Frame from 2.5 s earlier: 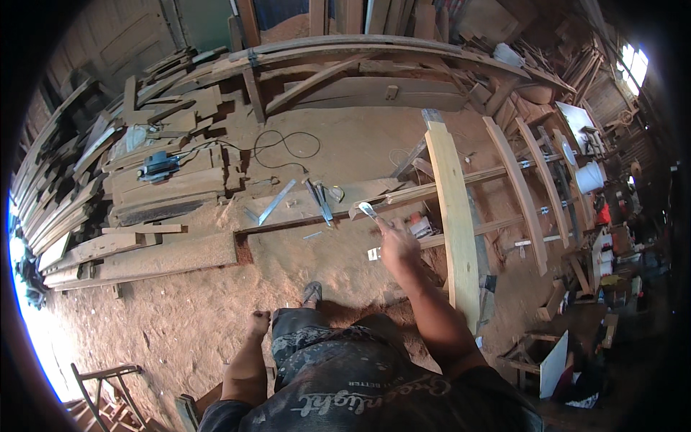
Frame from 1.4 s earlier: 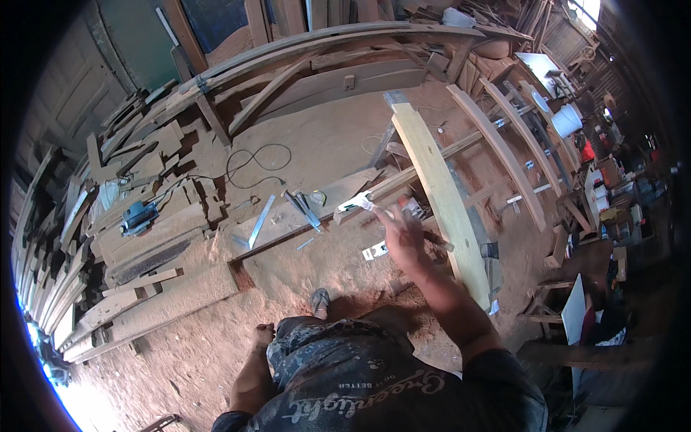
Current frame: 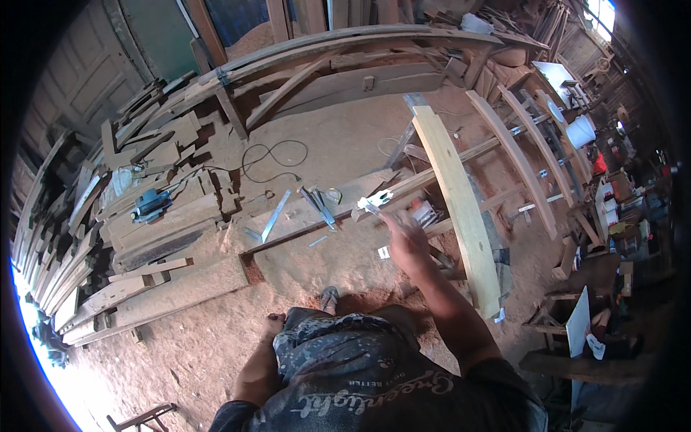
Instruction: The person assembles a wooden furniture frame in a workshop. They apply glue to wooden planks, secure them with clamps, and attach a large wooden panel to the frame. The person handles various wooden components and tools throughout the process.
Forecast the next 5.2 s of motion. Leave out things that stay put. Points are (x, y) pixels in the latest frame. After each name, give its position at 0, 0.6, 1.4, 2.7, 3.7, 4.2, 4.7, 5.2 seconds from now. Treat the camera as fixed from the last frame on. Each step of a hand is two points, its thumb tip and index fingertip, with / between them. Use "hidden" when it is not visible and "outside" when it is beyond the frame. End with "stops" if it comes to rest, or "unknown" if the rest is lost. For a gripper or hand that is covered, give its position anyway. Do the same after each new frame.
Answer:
wooden glue spreader stick: (381, 215) (394, 217) (389, 216) (379, 222) (394, 216) (390, 212) (393, 207) (378, 224)
right hand: (400, 231)/(389, 217) (405, 235)/(401, 221) (391, 235)/(391, 219) (391, 239)/(383, 221) (411, 229)/(405, 214) (401, 229)/(397, 214) (400, 222)/(398, 208) (377, 235)/(375, 230)

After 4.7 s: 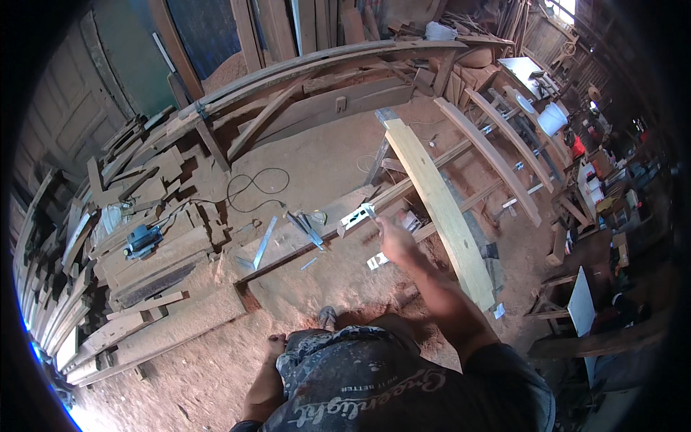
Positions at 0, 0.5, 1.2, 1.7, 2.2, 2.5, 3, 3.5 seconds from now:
wooden glue spreader stick: (376, 219) (364, 237) (395, 272) (393, 291) (406, 331) (467, 359) (484, 356) hidden
left hand: (285, 334)/(284, 339) (281, 338)/(280, 341) (290, 339)/(287, 341) (298, 317)/(297, 321) (318, 345)/(312, 342) (407, 355)/(405, 350) (508, 348)/(496, 346) (541, 293)/(534, 292)
right hand: (384, 232)/(380, 219) (364, 247)/(361, 244) (396, 288)/(399, 272) (397, 295)/(393, 294) (413, 333)/(411, 331) (469, 364)/(466, 366) (483, 360)/(481, 359) (529, 312)/(524, 315)

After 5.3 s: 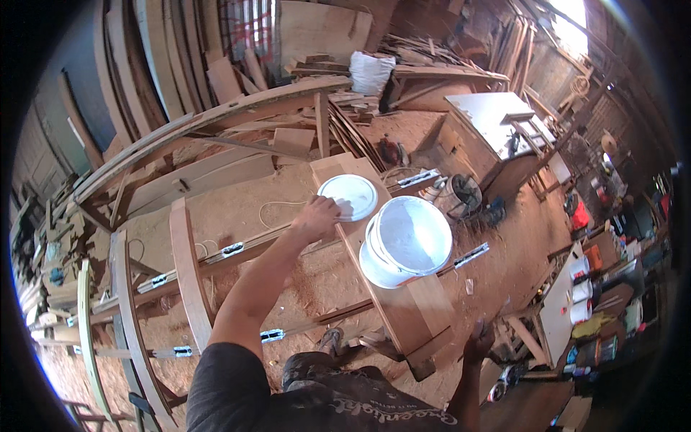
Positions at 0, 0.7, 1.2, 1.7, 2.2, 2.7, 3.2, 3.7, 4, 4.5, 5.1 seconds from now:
wooden glue spreader stick: hidden (478, 225) (471, 210) (415, 223) (406, 259) (387, 319) outside outside outside outside hidden
white glue bucket: (402, 244) (402, 244) (398, 249) (398, 258) (394, 253) (384, 333) hidden outside outside outside outside
round white bucket lid: (348, 198) (419, 235) (413, 230) (414, 231) (413, 228) (396, 303) outside outside outside outside outside
left hand: (335, 220)/(337, 213) (400, 265)/(404, 259) (396, 227)/(362, 212) (402, 216)/(380, 201) (405, 340)/(407, 318) (318, 430)/(317, 425) outside outside outside outside outside
right hand: (481, 320)/(476, 326) (458, 241)/(459, 239) (442, 224)/(444, 219) (434, 228)/(433, 212) (434, 177)/(418, 186) (435, 225)/(406, 221) unknown

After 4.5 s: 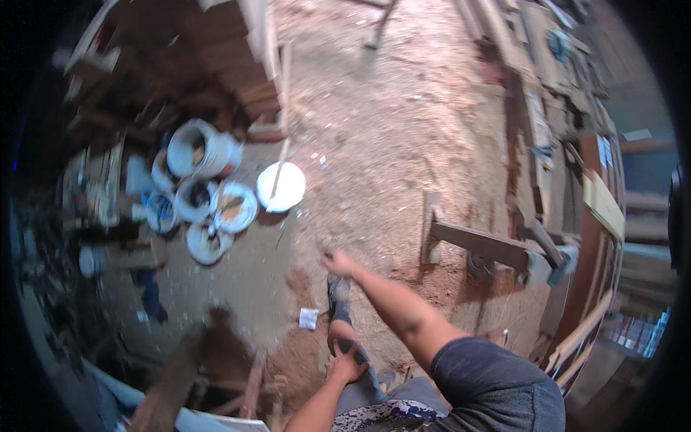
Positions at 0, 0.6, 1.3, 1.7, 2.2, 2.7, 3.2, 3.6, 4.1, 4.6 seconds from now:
left hand: (368, 363)/(356, 342) (349, 335)/(329, 325) outside outside outside outside outside outside (540, 396)/(546, 390) (540, 400)/(539, 396)
right hand: (320, 259)/(325, 255) (393, 414)/(389, 414) outside outside outside outside outside (511, 412)/(509, 410) (529, 391)/(525, 390) (525, 407)/(526, 405)

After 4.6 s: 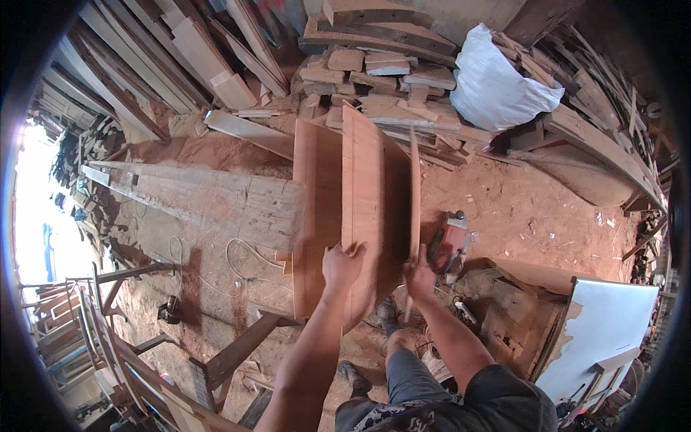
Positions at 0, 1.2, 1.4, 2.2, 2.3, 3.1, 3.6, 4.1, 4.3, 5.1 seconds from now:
large wooden panel: (415, 211) (469, 240) (478, 261) (422, 340) (410, 346) (381, 368) (351, 402) (297, 423) (276, 417) (276, 394)
large wooden panel: (365, 211) (343, 411) outside outside outside outside outside outside outside (169, 408)
left hand: (360, 245)/(343, 249) outside outside outside outside outside outside outside outside (161, 422)/(163, 424)
right hand: (408, 263)/(421, 245) (488, 249)/(501, 234) (500, 272)/(505, 245) (438, 398)/(439, 386) (422, 399)/(421, 389) (378, 407)/(383, 397) outside/(364, 430) outside outside outside

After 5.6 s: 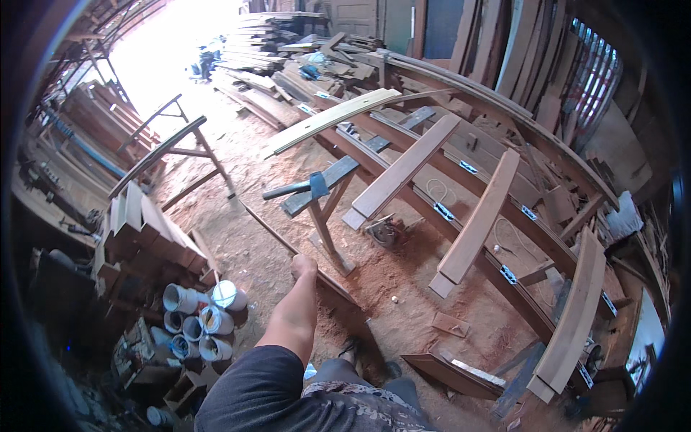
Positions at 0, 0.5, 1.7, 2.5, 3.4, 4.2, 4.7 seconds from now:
small wooden panel: hidden hidden hidden hidden (596, 229) (580, 232) (600, 231)
left hand: (308, 258)/(303, 263) (371, 311)/(364, 300) outside (613, 368)/(608, 360) (595, 250)/(592, 252) (579, 238)/(575, 240) (595, 244)/(593, 246)
right hand: (449, 395)/(453, 394) outside outside (557, 422)/(553, 423) (607, 259)/(605, 260) (592, 253)/(589, 250) (592, 254)/(589, 252)

